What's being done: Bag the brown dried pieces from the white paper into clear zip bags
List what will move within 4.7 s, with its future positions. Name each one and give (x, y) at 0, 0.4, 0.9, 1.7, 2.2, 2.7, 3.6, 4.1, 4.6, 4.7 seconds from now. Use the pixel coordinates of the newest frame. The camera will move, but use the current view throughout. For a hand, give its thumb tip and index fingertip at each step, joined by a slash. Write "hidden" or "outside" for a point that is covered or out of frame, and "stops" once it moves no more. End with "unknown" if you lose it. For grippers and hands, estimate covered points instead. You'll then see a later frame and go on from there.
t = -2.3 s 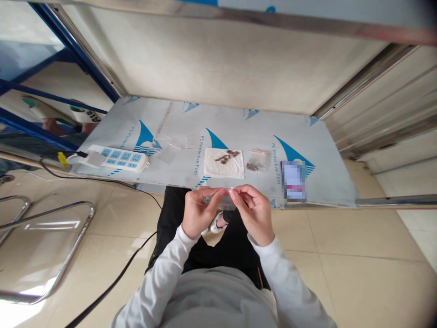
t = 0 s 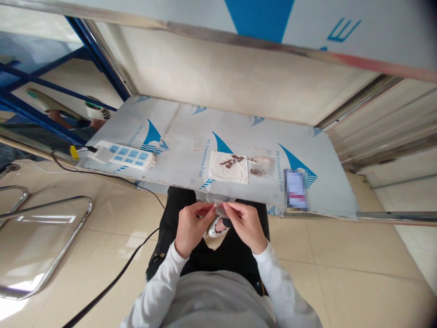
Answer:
clear zip bag: (218, 204) (219, 210) (206, 213) (201, 211) (203, 199) (204, 201) (198, 204) (202, 198) (216, 191) (217, 192)
brown dried pieces: (232, 161) (232, 161) (232, 161) (226, 162) (215, 177) (230, 160) (226, 163) (231, 164) (219, 187) (220, 188)
left hand: (217, 209)/(217, 210) (226, 223)/(224, 191) (211, 213)/(209, 197) (206, 210)/(205, 197) (209, 202)/(207, 186) (211, 203)/(209, 187) (206, 203)/(203, 189) (208, 198)/(206, 185) (225, 194)/(224, 178) (226, 195)/(225, 179)
right hand: (225, 207)/(218, 206) (223, 208)/(223, 202) (231, 168)/(229, 163) (230, 164)/(227, 162) (220, 178)/(219, 175) (229, 173)/(227, 170) (231, 167)/(227, 164) (233, 167)/(231, 165) (225, 191)/(220, 189) (225, 192)/(219, 191)

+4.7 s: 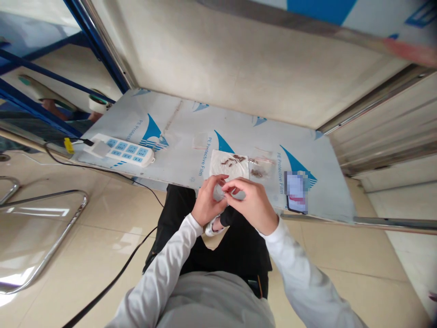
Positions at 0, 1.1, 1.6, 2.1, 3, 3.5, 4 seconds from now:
clear zip bag: (218, 192) (206, 192) (206, 191) (216, 193) (229, 195) (228, 204) (231, 204)
brown dried pieces: (223, 190) (233, 160) (233, 159) (219, 189) (238, 160) stops
left hand: (228, 196)/(227, 179) (215, 191)/(212, 177) (215, 191)/(213, 177) (224, 196)/(224, 178) (224, 188)/(221, 187) (225, 196)/(222, 193) (228, 194)/(224, 194)
right hand: (228, 193)/(222, 192) (235, 163)/(232, 160) (236, 162)/(234, 160) (219, 195)/(216, 186) (239, 192)/(239, 177) (234, 199)/(231, 195) (239, 196)/(236, 196)

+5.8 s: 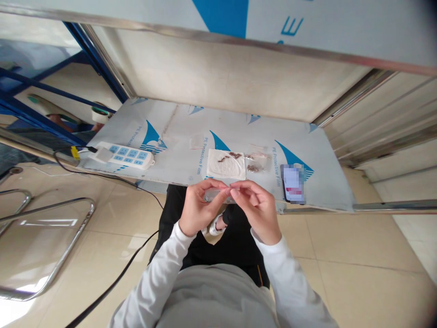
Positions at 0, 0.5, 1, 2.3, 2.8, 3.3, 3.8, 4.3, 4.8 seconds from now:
clear zip bag: (225, 195) (228, 191) (261, 157) (260, 152) stops
clear zip bag: hidden hidden (199, 154) (208, 196) (194, 209) (190, 206) (190, 205) (190, 205) (206, 193)
brown dried pieces: (231, 156) (231, 156) (231, 156) (231, 156) (224, 157) (227, 156) (220, 162) (221, 160) (208, 188)
left hand: (231, 192)/(228, 190) (225, 187)/(224, 191) (197, 150)/(197, 146) (214, 199)/(212, 188) (203, 209)/(199, 199) (198, 204)/(196, 195) (198, 204)/(195, 195) (198, 204)/(195, 195) (216, 196)/(214, 183)
right hand: (233, 192)/(233, 190) (235, 188)/(233, 187) (264, 149)/(265, 152) (219, 181)/(217, 186) (225, 157)/(223, 158) (228, 157)/(226, 156) (219, 163)/(218, 162) (221, 160)/(219, 161) (212, 192)/(207, 188)

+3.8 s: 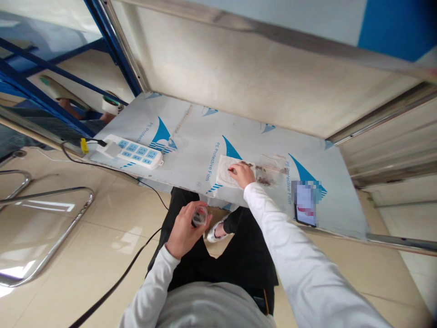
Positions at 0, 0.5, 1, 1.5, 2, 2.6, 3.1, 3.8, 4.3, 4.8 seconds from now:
clear zip bag: (199, 217) (200, 217) (220, 208) (229, 209) (214, 215) (211, 212) (211, 212) (212, 213) (227, 213) (224, 220)
brown dried pieces: (230, 170) (232, 168) (226, 205) (236, 205) (246, 164) (245, 164) (244, 165) (245, 165) (233, 211) (225, 219)
left hand: (208, 217)/(205, 205) (208, 217)/(206, 206) (230, 212)/(229, 198) (238, 213)/(236, 200) (224, 215)/(221, 203) (221, 212)/(218, 201) (221, 212)/(218, 202) (222, 213)/(219, 203) (237, 217)/(237, 203) (233, 219)/(235, 207)
right hand: (230, 171)/(229, 170) (233, 169)/(230, 169) (229, 210)/(225, 205) (244, 205)/(237, 197) (251, 166)/(246, 165) (250, 169)/(246, 169) (248, 169)/(245, 172) (251, 168)/(246, 169) (238, 215)/(232, 214) (226, 217)/(222, 218)

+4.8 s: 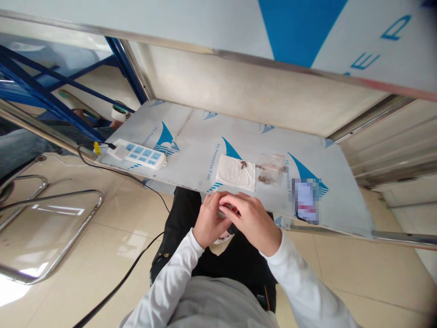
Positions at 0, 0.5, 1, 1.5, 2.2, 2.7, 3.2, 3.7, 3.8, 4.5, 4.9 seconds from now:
clear zip bag: (222, 212) (227, 205) (238, 202) (238, 197) (232, 210) (234, 212) (232, 218) (235, 220) (235, 221) (233, 214) (236, 216)
left hand: (231, 211)/(232, 200) (235, 217)/(227, 194) (232, 205)/(231, 202) (228, 197)/(226, 196) (223, 207)/(222, 209) (226, 214)/(226, 213) (228, 217)/(227, 217) (234, 221)/(233, 221) (233, 220)/(233, 220) (225, 212)/(225, 215) (233, 215)/(231, 214)
right hand: (223, 208)/(219, 209) (237, 203)/(232, 203) (247, 198)/(243, 198) (248, 206)/(253, 185) (240, 215)/(237, 211) (239, 216)/(236, 214) (241, 218)/(239, 221) (240, 222)/(239, 225) (242, 222)/(241, 226) (238, 215)/(234, 215) (241, 215)/(237, 218)

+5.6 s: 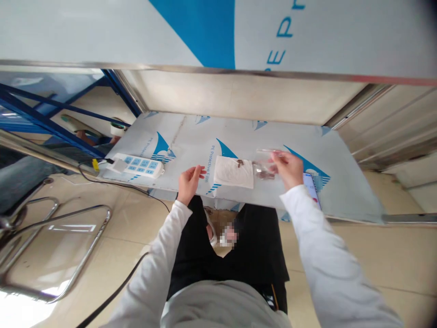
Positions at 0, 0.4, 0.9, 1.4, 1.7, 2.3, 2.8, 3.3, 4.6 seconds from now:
clear zip bag: hidden (177, 156) (222, 188) (235, 193) (233, 199) (232, 200) (232, 202) (234, 197) (232, 203)
left hand: (199, 166)/(204, 168) (181, 158)/(181, 155) (219, 172)/(220, 175) (240, 199)/(238, 195) (236, 202)/(234, 199) (234, 202)/(231, 198) (227, 200)/(229, 198) (238, 207)/(236, 176) (239, 212)/(237, 195)
right hand: (270, 153)/(271, 156) (275, 157)/(284, 152) (225, 190)/(224, 184) (238, 188)/(232, 187) (234, 193)/(233, 192) (235, 198)/(231, 194) (236, 197)/(235, 193) (239, 195)/(236, 193) (241, 199)/(240, 199)

